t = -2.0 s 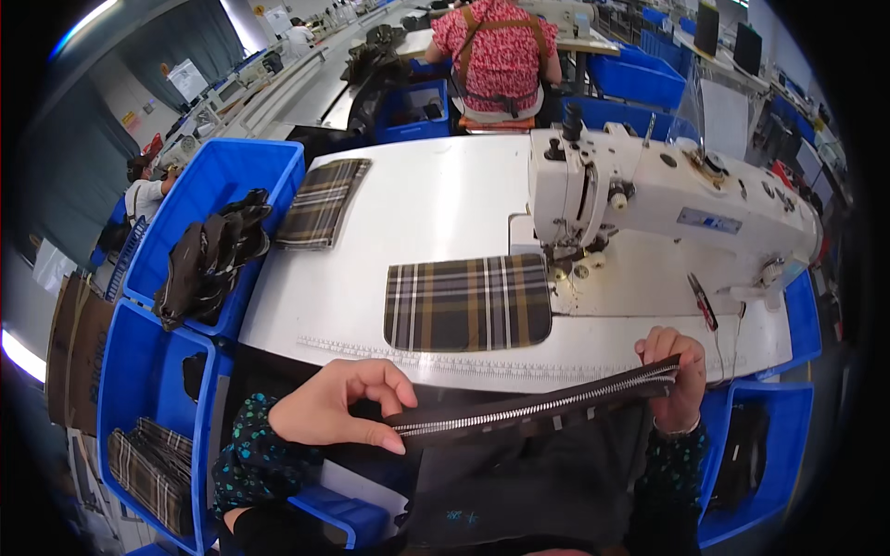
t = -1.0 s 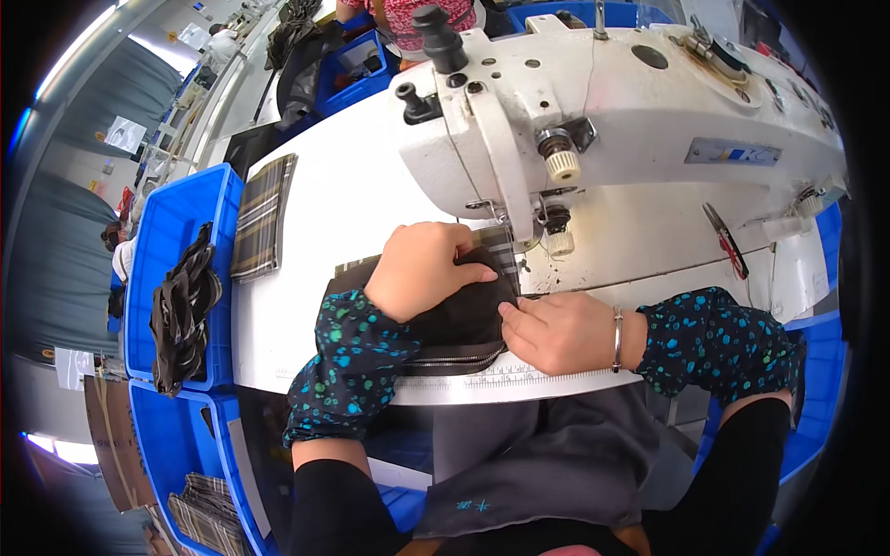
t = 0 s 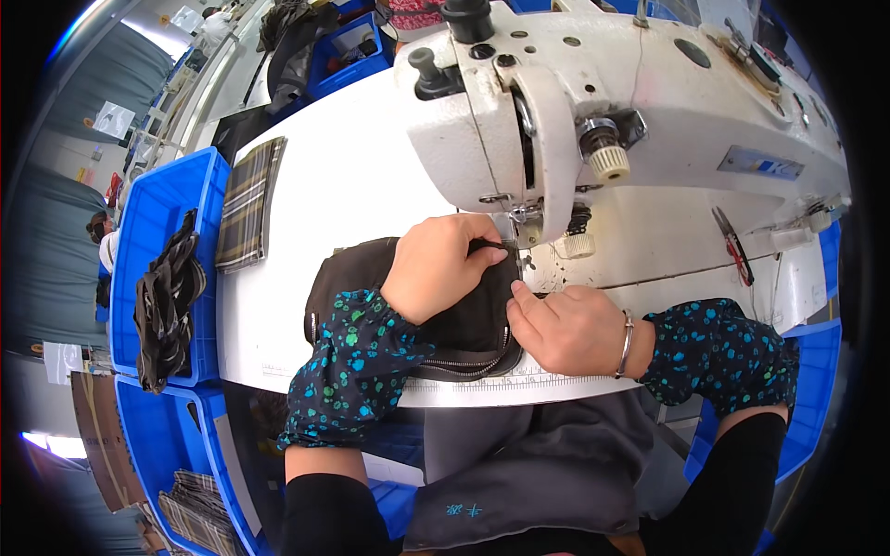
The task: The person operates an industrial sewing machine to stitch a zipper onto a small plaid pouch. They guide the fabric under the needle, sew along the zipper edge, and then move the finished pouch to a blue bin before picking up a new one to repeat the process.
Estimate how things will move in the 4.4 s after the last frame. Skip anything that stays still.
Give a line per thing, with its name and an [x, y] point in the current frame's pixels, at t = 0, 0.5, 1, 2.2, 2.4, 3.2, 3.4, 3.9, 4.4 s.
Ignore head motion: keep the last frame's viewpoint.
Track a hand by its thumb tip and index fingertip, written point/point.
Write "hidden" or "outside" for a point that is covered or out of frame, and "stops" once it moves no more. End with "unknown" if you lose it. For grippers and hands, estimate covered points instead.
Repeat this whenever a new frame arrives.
dark brown zippered pouch piece: [438, 320] [445, 317] [447, 316] [416, 265] [421, 266] [418, 266] [419, 267] [418, 266] [401, 242]
left hand: [495, 253]/[486, 243] [491, 249]/[482, 238] [493, 245]/[481, 234] [489, 216]/[484, 200] [493, 233]/[480, 205] [501, 307]/[514, 282] [505, 306]/[518, 284] [505, 308]/[522, 287] [511, 256]/[520, 244]
right hand: [529, 327]/[522, 305] [528, 329]/[523, 305] [530, 326]/[523, 302] [535, 285]/[529, 266] [534, 284]/[526, 266] [533, 344]/[522, 321] [534, 346]/[525, 322] [536, 347]/[527, 323] [535, 302]/[529, 278]

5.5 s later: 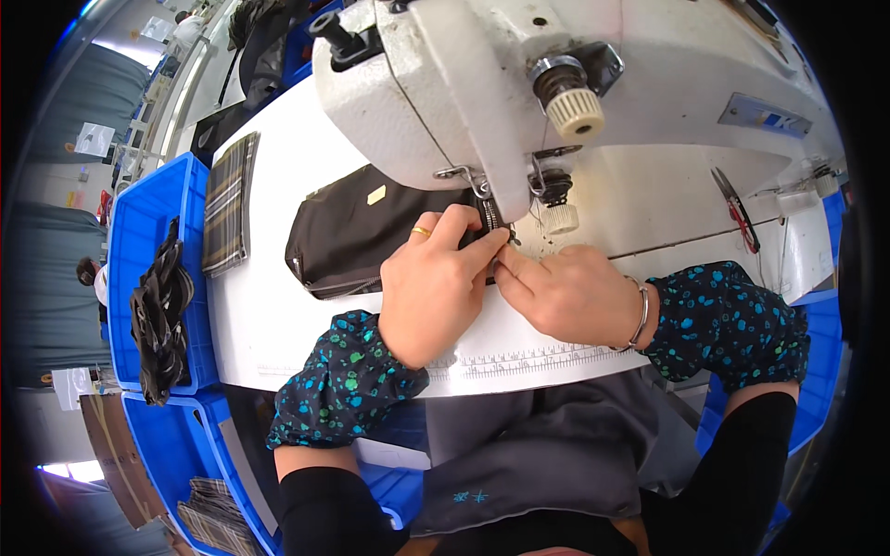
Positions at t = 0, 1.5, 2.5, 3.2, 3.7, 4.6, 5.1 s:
dark brown zippered pouch piece: [378, 234] [393, 222] [419, 286] [425, 316] [432, 325] [431, 348] [434, 355]
left hand: [479, 258]/[501, 231] [483, 250]/[488, 217] [476, 246]/[487, 219] [466, 242]/[486, 217] [478, 251]/[484, 226] [478, 288]/[489, 254] [486, 287]/[501, 252]
right hand: [523, 290]/[508, 269] [525, 271]/[509, 248] [527, 253]/[520, 237] [530, 260]/[524, 253] [534, 250]/[529, 244] [517, 313]/[514, 306] [514, 292]/[516, 285]

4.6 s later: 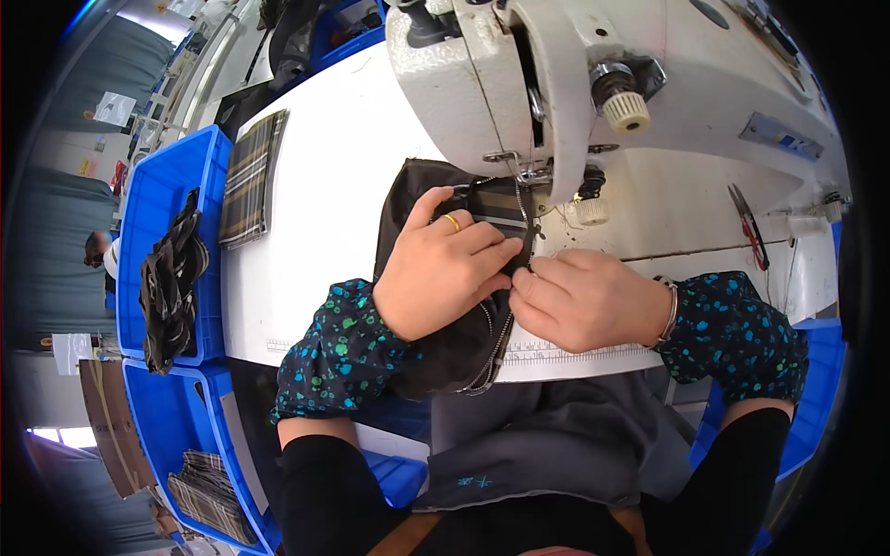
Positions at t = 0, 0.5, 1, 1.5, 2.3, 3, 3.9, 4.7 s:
dark brown zippered pouch piece: [448, 334] [451, 340] [450, 333] [459, 339] [458, 278] [457, 287] [413, 226] [428, 196]
plaid fabric panel: [494, 211] [493, 205] [491, 202] [488, 200] [488, 223] hidden [470, 250] [487, 221]
left hand: [498, 279]/[512, 246] [506, 278]/[524, 245] [488, 261]/[505, 248] [504, 268]/[517, 246] [499, 286]/[517, 265] [503, 236]/[517, 220] [340, 129]/[342, 157] [478, 273]/[517, 250]
right hand: [535, 306]/[533, 298] [534, 285]/[537, 278] [537, 305]/[543, 296] [545, 301]/[547, 283] [545, 333]/[549, 311] [540, 286]/[545, 269] [534, 290]/[547, 285] [553, 278]/[559, 276]

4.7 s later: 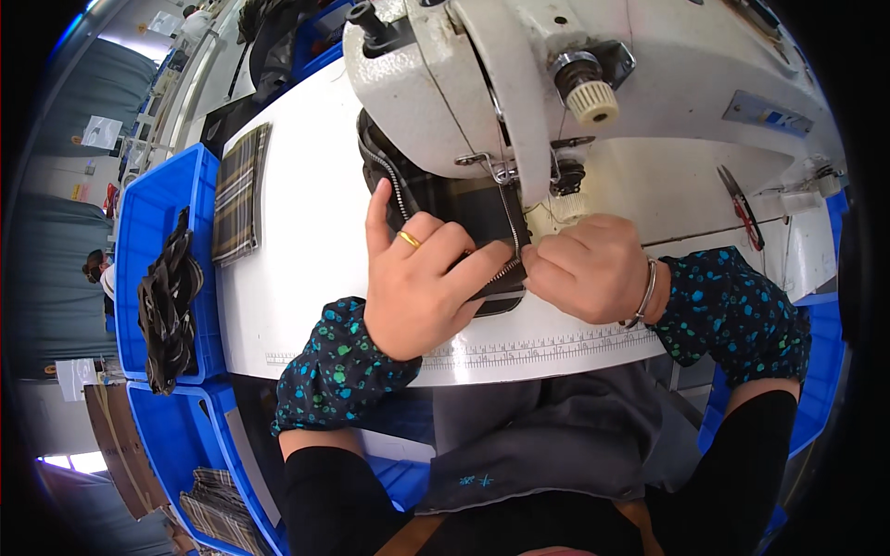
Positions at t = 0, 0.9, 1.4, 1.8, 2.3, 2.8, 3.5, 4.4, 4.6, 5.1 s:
dark brown zippered pouch piece: [410, 202] [426, 223] [429, 214] [407, 181] [405, 178] [403, 177] [386, 194] [381, 203] [377, 198] [361, 198]
plaid fabric panel: [473, 222] [491, 239] [487, 218] [482, 191] [481, 195] [484, 193] hidden [455, 188] [488, 244] [466, 261]
left hand: [466, 275]/[503, 249] [494, 311]/[515, 287] [496, 293]/[512, 275] [483, 245]/[499, 227] [476, 252]/[503, 230] [479, 249]/[506, 228] [491, 221]/[502, 196] [491, 238]/[507, 198] [465, 238]/[488, 187] [440, 227]/[478, 192]
right hand: [543, 275]/[548, 272] [546, 335]/[539, 302] [541, 332]/[534, 298] [525, 282]/[511, 253] [534, 286]/[519, 258] [535, 280]/[521, 256] [535, 245]/[539, 243] [533, 254]/[532, 248] [535, 253]/[536, 248] [533, 261]/[531, 248]

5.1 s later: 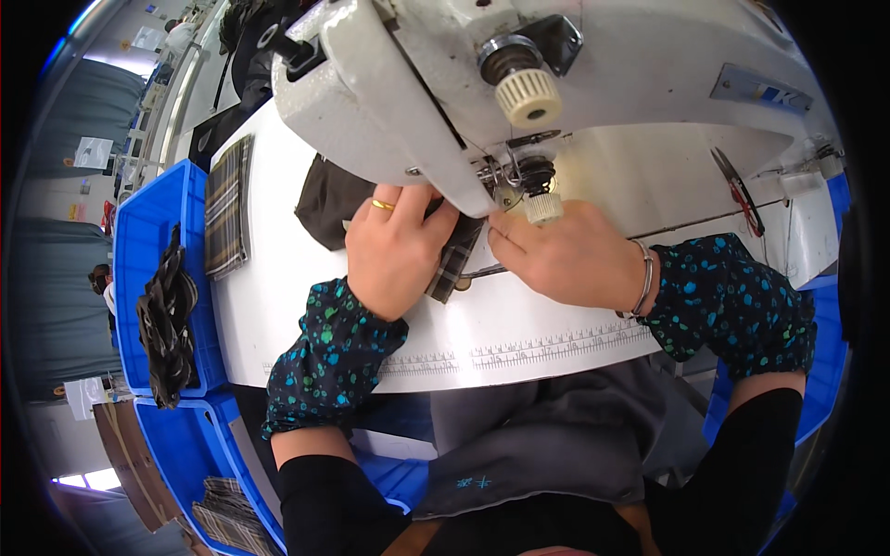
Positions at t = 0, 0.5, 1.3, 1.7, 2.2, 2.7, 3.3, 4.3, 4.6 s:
dark brown zippered pouch piece: [341, 206] [369, 228] [372, 239] [370, 246] [371, 244] [374, 233] stops
plaid fabric panel: [453, 261] [466, 289] [415, 198] hidden hidden hidden hidden hidden hidden
left hand: [424, 229]/[460, 191] [457, 262]/[485, 222] [467, 251]/[482, 223] [482, 245]/[494, 218] [485, 235]/[491, 203] [475, 244]/[491, 210] [484, 240]/[489, 209] [479, 263]/[490, 236] [473, 252]/[496, 227]
right hand: [521, 258]/[518, 246] [500, 324]/[483, 267] [518, 291]/[512, 266] [523, 291]/[513, 264] [523, 282]/[511, 253] [521, 273]/[506, 241] [524, 272]/[513, 246] [527, 297]/[511, 268] [526, 294]/[510, 270]

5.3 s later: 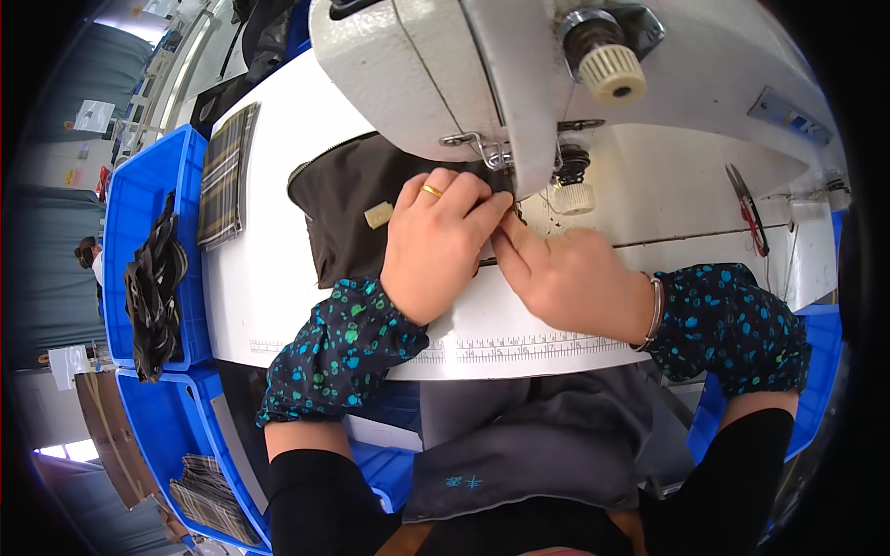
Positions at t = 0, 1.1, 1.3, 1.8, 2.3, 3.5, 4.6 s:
dark brown zippered pouch piece: [375, 199] [351, 182] [420, 306] [429, 308] [439, 297] [438, 252] [438, 252]
plaid fabric panel: hidden hidden [472, 314] [481, 320] [497, 351] hidden hidden
left hand: [482, 231]/[498, 201] [432, 216]/[458, 181] [472, 232]/[474, 207] [491, 228]/[484, 195] [482, 245]/[492, 206] [492, 292]/[508, 260] [484, 314]/[512, 271]
right hand: [527, 269]/[514, 235] [520, 262]/[511, 231] [512, 274]/[497, 248] [521, 286]/[504, 260] [517, 309]/[503, 279] [534, 343]/[546, 321] [530, 348]/[537, 324]

